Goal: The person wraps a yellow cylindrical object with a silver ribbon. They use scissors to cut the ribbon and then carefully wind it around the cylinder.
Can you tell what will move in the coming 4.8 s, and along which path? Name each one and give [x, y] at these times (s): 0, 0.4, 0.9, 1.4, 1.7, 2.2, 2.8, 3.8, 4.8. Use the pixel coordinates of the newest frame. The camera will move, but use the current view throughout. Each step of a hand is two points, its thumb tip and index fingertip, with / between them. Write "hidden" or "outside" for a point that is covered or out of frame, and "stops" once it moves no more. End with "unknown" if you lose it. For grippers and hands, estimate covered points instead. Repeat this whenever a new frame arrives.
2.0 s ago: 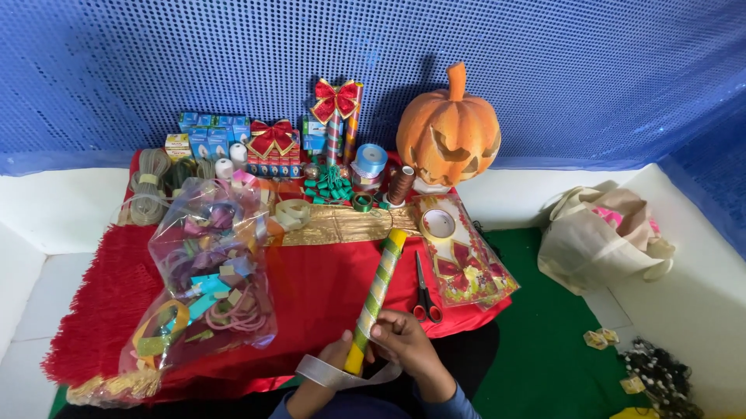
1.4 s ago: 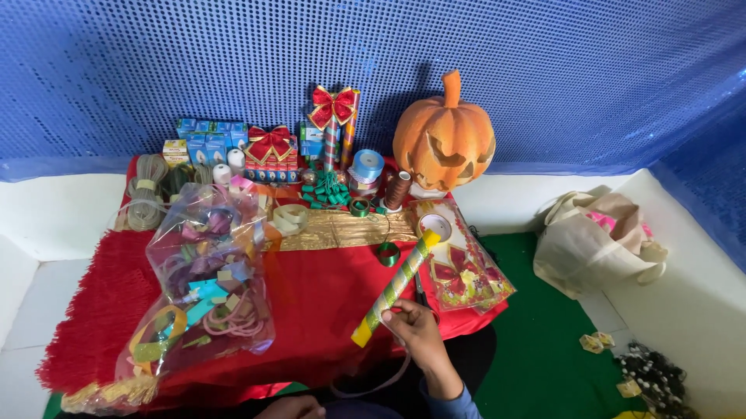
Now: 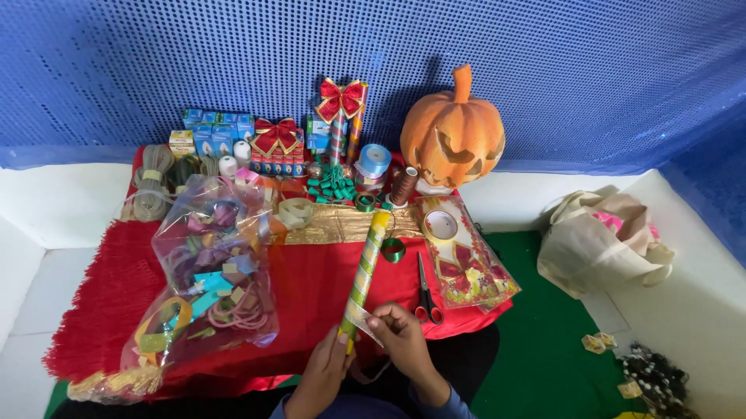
yellow cylinder with green spiral stripe: [364, 277] [364, 274] [369, 282] [372, 294] [368, 299] [333, 336] [303, 359] [325, 379] [324, 380]
silver ribbon: [367, 327] [370, 325] [369, 331] [368, 328] [364, 332] [342, 372] [338, 364] [365, 369] [404, 370]
left hand: [345, 333]/[352, 351] [345, 333]/[351, 338] [347, 336]/[364, 346] [352, 342]/[363, 363] [349, 347]/[365, 369] [329, 377]/[320, 382] [330, 390]/[338, 376] [357, 382]/[343, 364] [359, 379]/[353, 353]
right hand: [370, 319]/[373, 325] [373, 322]/[374, 326] [367, 324]/[370, 328] [368, 332]/[354, 331] [367, 340]/[355, 342] [346, 373]/[342, 374] [343, 401]/[341, 407] [363, 379]/[362, 366] [377, 356]/[383, 341]

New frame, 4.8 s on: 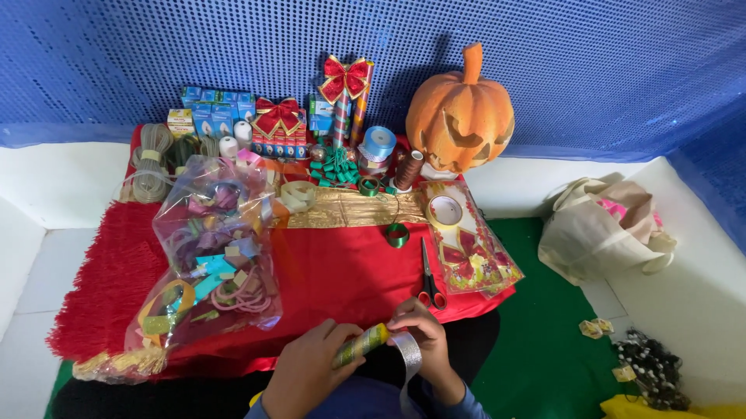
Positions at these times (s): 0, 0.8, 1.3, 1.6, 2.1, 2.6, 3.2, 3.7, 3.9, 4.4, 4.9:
yellow cylinder with green spiral stripe: [329, 363] [313, 313] [332, 313] [385, 308] [406, 337] [388, 319] [363, 309] [353, 308] stops
silver ribbon: [409, 355] [350, 344] [342, 347] [396, 309] [402, 343] [377, 344] [374, 323] [430, 305] [448, 301] [425, 293] [393, 317]
left hand: [364, 362]/[358, 336] [297, 270]/[311, 277] [298, 286]/[319, 287] [353, 340]/[359, 330] [345, 337]/[344, 313] [368, 355]/[365, 359] [345, 343]/[330, 325] [326, 336]/[321, 310] [322, 336]/[319, 309] [313, 340]/[314, 311] [315, 339]/[315, 318]
right hand: [383, 341]/[389, 326] [382, 311]/[384, 286] [348, 355]/[358, 329] [409, 309]/[408, 300] [444, 303]/[420, 298] [415, 317]/[399, 284] [380, 339]/[383, 336] [447, 323]/[438, 326] [458, 312]/[450, 313] [442, 288]/[436, 287] [398, 310]/[403, 292]

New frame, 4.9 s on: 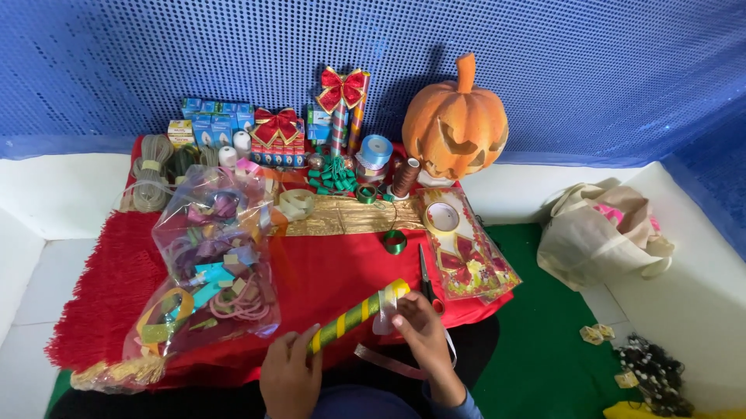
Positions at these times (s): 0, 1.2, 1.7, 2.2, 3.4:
yellow cylinder with green spiral stripe: [354, 318] [358, 324] [357, 324] [355, 326] [362, 332]
silver ribbon: [390, 324] [386, 345] [388, 345] [395, 340] [399, 343]
left hand: [313, 347]/[313, 325] [358, 338]/[357, 319] [358, 339]/[351, 320] [358, 341]/[345, 321] [363, 347]/[352, 329]
right hand: [396, 317]/[401, 299] [373, 321]/[378, 321] [378, 318]/[378, 320] [384, 318]/[385, 317] [386, 318]/[396, 314]

